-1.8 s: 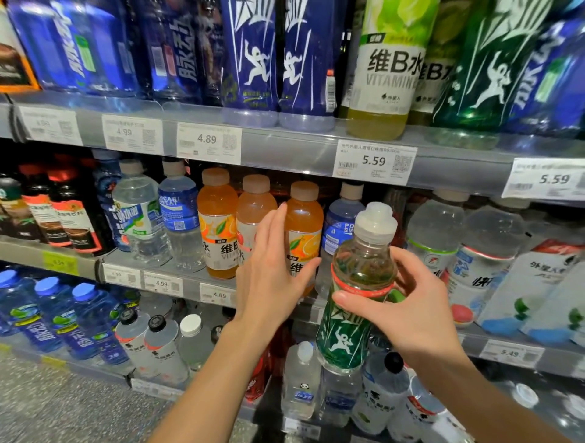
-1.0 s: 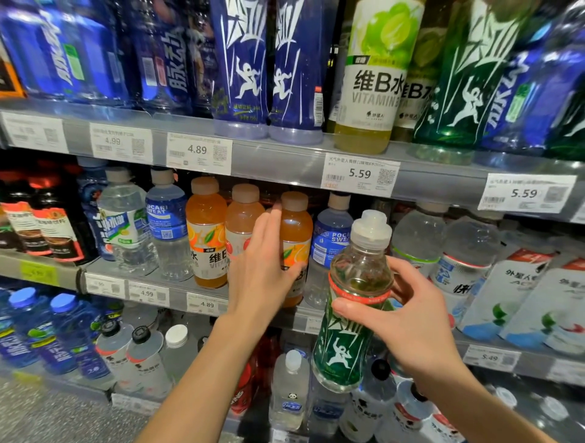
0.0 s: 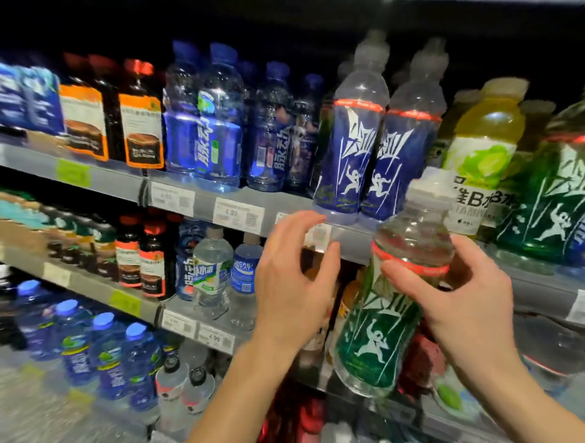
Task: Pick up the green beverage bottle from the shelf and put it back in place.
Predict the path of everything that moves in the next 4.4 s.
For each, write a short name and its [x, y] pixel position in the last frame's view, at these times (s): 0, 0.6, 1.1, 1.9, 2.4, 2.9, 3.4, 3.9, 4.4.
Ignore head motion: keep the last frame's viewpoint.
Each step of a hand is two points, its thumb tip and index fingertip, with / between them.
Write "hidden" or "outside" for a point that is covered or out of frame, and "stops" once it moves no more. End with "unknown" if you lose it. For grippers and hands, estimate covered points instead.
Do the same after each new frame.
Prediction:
green sports-cap bottle: [398, 288] [460, 174] [360, 82] [332, 136] [329, 143] stops
blue sports-cap bottle: [352, 137] [314, 108] [222, 79] [229, 98] [321, 194] [366, 321] [345, 355] [341, 344] [292, 309]
orange vitamin drink bottle: [282, 293] [282, 293] [282, 293] [282, 293] [282, 293] [282, 293] [284, 292] [267, 310] [218, 365]
left hand: [334, 242]/[323, 216] [337, 163]/[312, 148] [261, 135]/[237, 120] [266, 138]/[250, 146] [337, 267]/[320, 239] [306, 282]/[309, 291] [300, 279]/[274, 259] [293, 313]/[268, 284] [242, 349]/[215, 313]
right hand: [376, 268]/[406, 234] [464, 147]/[492, 120] [331, 73]/[393, 35] [313, 106]/[360, 93] [293, 218]/[336, 171] [349, 324]/[372, 280] [328, 371]/[350, 324] [322, 358]/[346, 312] [273, 323]/[303, 282]

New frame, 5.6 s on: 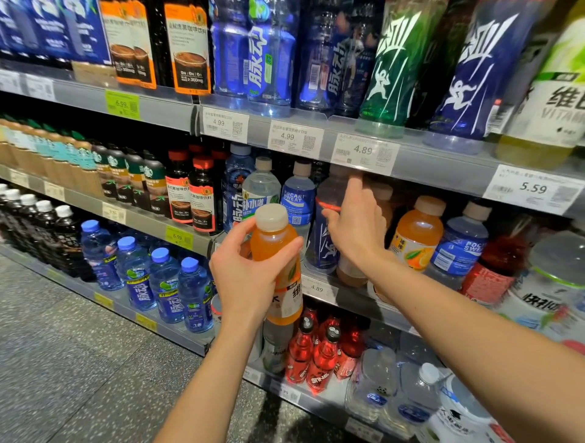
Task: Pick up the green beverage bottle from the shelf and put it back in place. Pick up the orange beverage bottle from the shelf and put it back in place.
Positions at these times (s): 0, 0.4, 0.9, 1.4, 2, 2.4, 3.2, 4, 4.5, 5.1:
orange vitamin drink bottle: [277, 265] [288, 261] [466, 218] outside outside outside outside outside outside outside
left hand: [297, 239]/[268, 217] [310, 233]/[280, 212] [513, 204]/[462, 146] outside outside outside outside outside outside outside
right hand: [327, 208]/[345, 193] [329, 253]/[317, 212] [408, 252]/[442, 186] outside outside outside outside outside outside outside

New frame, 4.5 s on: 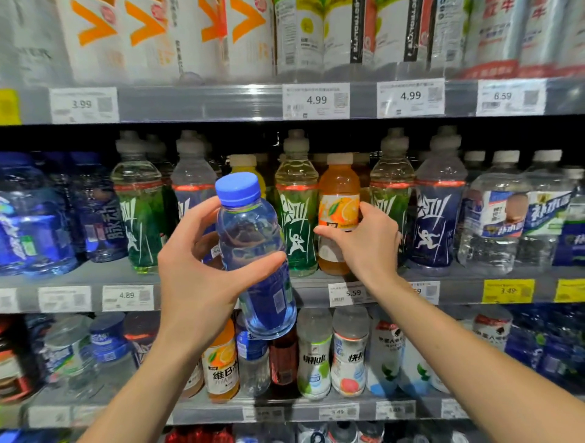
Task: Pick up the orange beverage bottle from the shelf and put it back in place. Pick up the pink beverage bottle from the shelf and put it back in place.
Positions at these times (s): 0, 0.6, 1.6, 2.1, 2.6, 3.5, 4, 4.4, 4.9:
blue bottle with blue screw cap: [254, 256] [243, 261] [34, 217] [60, 213] [71, 209] [70, 217] stops
left hand: [280, 256]/[239, 197] [268, 253]/[235, 198] [52, 266]/outside [65, 252]/[45, 225] [71, 244]/[57, 227] [235, 258]/[223, 228] [333, 265]/[321, 236] [318, 211]/[279, 154] [310, 212]/[284, 161]
right hand: [313, 223]/[340, 223] [248, 282]/[267, 219] outside/[43, 206] [28, 237]/[65, 219] [43, 227]/[86, 213] [237, 240]/[232, 243] [358, 260]/[357, 255] [399, 267]/[399, 261] [376, 266]/[375, 259]

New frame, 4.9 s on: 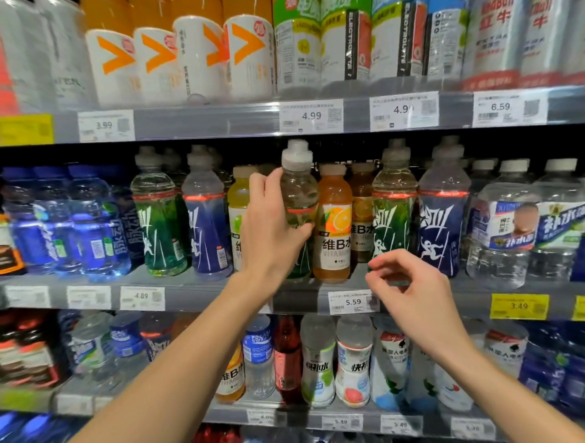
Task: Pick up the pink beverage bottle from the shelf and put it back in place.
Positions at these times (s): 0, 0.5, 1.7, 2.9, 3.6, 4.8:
green sports-cap bottle: [297, 208] [279, 204] [152, 206] [184, 214] [180, 210] [181, 251]
blue sports-cap bottle: [207, 215] [207, 215] [207, 215] [209, 215] [200, 221] [187, 389]
left hand: [308, 222]/[282, 173] [278, 231]/[239, 153] [131, 255]/[118, 230] [190, 242]/[157, 212] [188, 247]/[158, 215] [203, 438]/[191, 396]
right hand: [371, 276]/[369, 269] [248, 254]/[268, 201] [118, 233]/[143, 198] [183, 220]/[191, 173] [178, 245]/[179, 187] [162, 424]/[183, 365]

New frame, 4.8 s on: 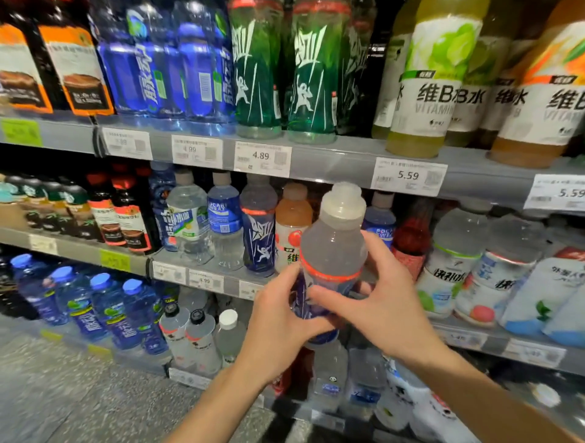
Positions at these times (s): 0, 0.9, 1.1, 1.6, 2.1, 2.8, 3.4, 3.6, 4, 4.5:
blue sports-cap bottle: [329, 265] [339, 281] [341, 280] [332, 242] [297, 228] [298, 222] [298, 228] [270, 247] stops
pink vitamin drink bottle: [292, 228] [299, 231] [297, 238] [233, 248] [219, 257] [226, 255] [234, 256] [245, 261] [306, 272] [530, 316]
left hand: [342, 319]/[327, 275] [313, 228]/[283, 210] [316, 241]/[284, 209] [250, 239]/[211, 212] [243, 246]/[199, 212] [253, 243]/[213, 210] [263, 244]/[224, 209] [267, 251]/[235, 215] [320, 282]/[299, 225] [531, 334]/[522, 293]
right hand: [310, 294]/[330, 235] [327, 301]/[338, 262] [333, 301]/[343, 262] [304, 263]/[332, 222] [270, 239]/[297, 210] [280, 234]/[297, 199] [290, 243]/[295, 191] [251, 295]/[251, 241] [289, 307]/[301, 259] [485, 352]/[515, 291]

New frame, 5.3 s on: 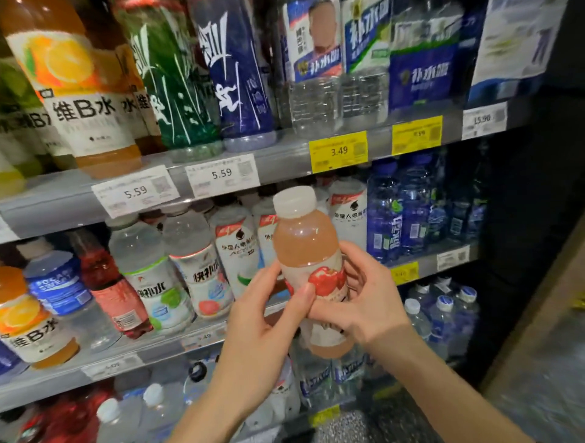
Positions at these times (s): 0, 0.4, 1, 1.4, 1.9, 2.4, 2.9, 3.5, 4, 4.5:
pink vitamin drink bottle: [313, 272] [339, 262] [264, 190] [222, 51] [315, 21] outside outside [229, 50] [196, 35] [196, 35]
blue sports-cap bottle: [233, 68] [233, 68] [233, 68] [233, 68] [233, 68] [202, 20] [111, 92] [92, 128] [74, 156] [64, 229]
left hand: [314, 285]/[319, 260] [323, 259]/[343, 248] [235, 203]/[261, 168] [183, 118]/[164, 67] [266, 19]/outside [220, 16]/outside [89, 44]/outside [43, 70]/outside outside outside
right hand: [289, 311]/[306, 252] [314, 299]/[326, 250] [228, 225]/[260, 168] [175, 90]/[235, 30] [272, 52]/outside outside [194, 22]/outside [208, 59]/[242, 45] outside outside

